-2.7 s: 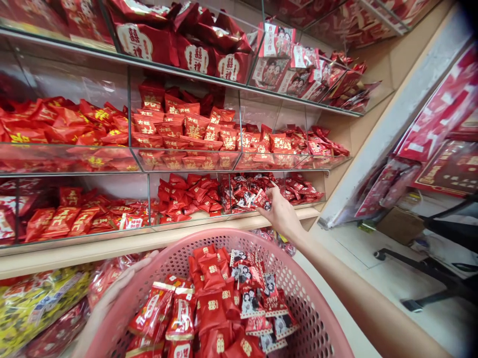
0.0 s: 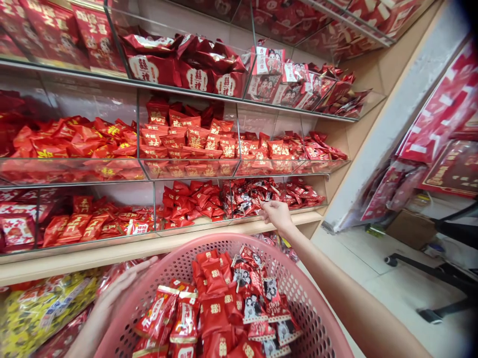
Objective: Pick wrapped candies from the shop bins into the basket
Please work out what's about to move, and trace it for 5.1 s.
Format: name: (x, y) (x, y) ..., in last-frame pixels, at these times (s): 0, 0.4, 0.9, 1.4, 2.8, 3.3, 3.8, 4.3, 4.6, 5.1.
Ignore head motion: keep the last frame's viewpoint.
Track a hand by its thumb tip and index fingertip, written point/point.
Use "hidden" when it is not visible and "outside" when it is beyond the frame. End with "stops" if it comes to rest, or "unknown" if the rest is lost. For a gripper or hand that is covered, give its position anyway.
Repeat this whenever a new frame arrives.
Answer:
pink perforated plastic basket: (223, 306) (228, 312) (228, 312) (228, 312) (237, 308) (223, 311) (211, 306) (211, 308) (208, 315) (208, 315)
red candy packet with cartoon couple: (264, 210) (223, 257) (216, 274) (224, 265) (229, 274) stops
red candy packet with cartoon couple: hidden hidden hidden hidden hidden hidden hidden hidden (243, 195) (251, 220)
left hand: (132, 267)/(150, 258) (207, 273)/(212, 262) (223, 296)/(222, 309) (235, 282)/(234, 271) (233, 235)/(229, 238) (188, 241)/(176, 245) (180, 245)/(166, 251) (180, 248)/(165, 253) stops
right hand: (260, 203)/(262, 210) (237, 245)/(239, 256) (233, 260)/(234, 272) (240, 253)/(245, 263) (287, 247)/(288, 261) (274, 249)/(280, 270) (261, 239)/(262, 244) (245, 202)/(241, 196) (246, 201)/(242, 195) (253, 228)/(252, 216)

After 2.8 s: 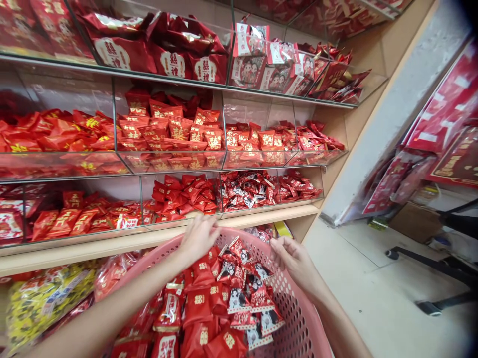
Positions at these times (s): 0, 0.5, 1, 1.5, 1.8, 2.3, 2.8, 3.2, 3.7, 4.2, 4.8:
pink perforated plastic basket: (217, 301) (205, 304) (194, 299) (197, 300) (195, 307) stops
red candy packet with cartoon couple: hidden hidden hidden hidden (235, 189) (239, 214) (237, 261) (237, 261) (239, 268) stops
red candy packet with cartoon couple: hidden hidden hidden hidden hidden hidden hidden hidden hidden (258, 193) (253, 209)
left hand: (220, 229)/(218, 232) (177, 235)/(166, 239) (169, 239)/(156, 245) (169, 242)/(155, 247) (170, 242)/(156, 247) (168, 244)/(156, 246) (167, 244)/(156, 246) (168, 243)/(155, 247) (171, 241)/(155, 247) (171, 243)/(156, 247) (169, 240)/(158, 251)
right hand: (272, 241)/(274, 255) (261, 244)/(266, 264) (248, 233)/(250, 238) (237, 196)/(233, 190) (238, 195)/(233, 189) (241, 222)/(242, 210) (236, 261)/(235, 250) (239, 255)/(239, 254) (245, 219)/(249, 216) (256, 202)/(257, 193) (247, 215)/(247, 203)

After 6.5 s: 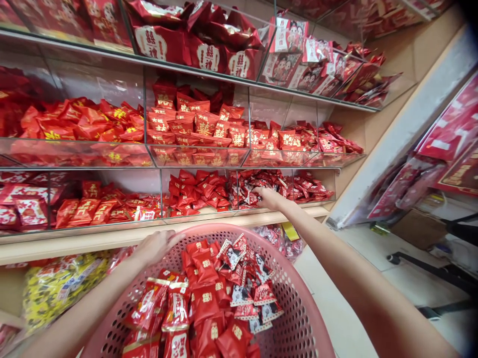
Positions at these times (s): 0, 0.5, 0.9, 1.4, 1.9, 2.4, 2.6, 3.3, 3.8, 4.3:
pink perforated plastic basket: (211, 298) (211, 301) (211, 302) (211, 301) (210, 297) (210, 296) (211, 297) (215, 316) stops
red candy packet with cartoon couple: (255, 195) (255, 192) (235, 233) (227, 240) (234, 239) stops
red candy packet with cartoon couple: hidden hidden hidden hidden hidden (262, 195) (275, 218) (222, 288) (225, 266) (274, 329)
left hand: (184, 235)/(174, 245) (184, 235)/(174, 246) (184, 235)/(175, 245) (184, 235)/(175, 245) (183, 235)/(174, 246) (184, 235)/(174, 246) (181, 234)/(167, 244) (223, 265)/(217, 272) (218, 247)/(213, 255) (203, 242)/(204, 241)
right hand: (259, 203)/(251, 192) (257, 199)/(252, 183) (239, 238)/(231, 223) (225, 241)/(224, 239) (256, 185)/(257, 195) (260, 188)/(263, 192) (268, 203)/(269, 210) (242, 284)/(250, 296) (245, 264)/(247, 272) (272, 295)/(290, 308)

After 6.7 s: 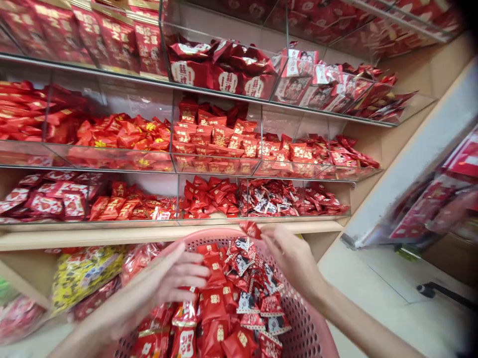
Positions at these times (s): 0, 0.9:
red candy packet with cartoon couple: (252, 231) (232, 275)
left hand: (183, 248)/(201, 262) (219, 265)/(216, 282)
right hand: (269, 240)/(259, 239) (243, 285)/(246, 301)

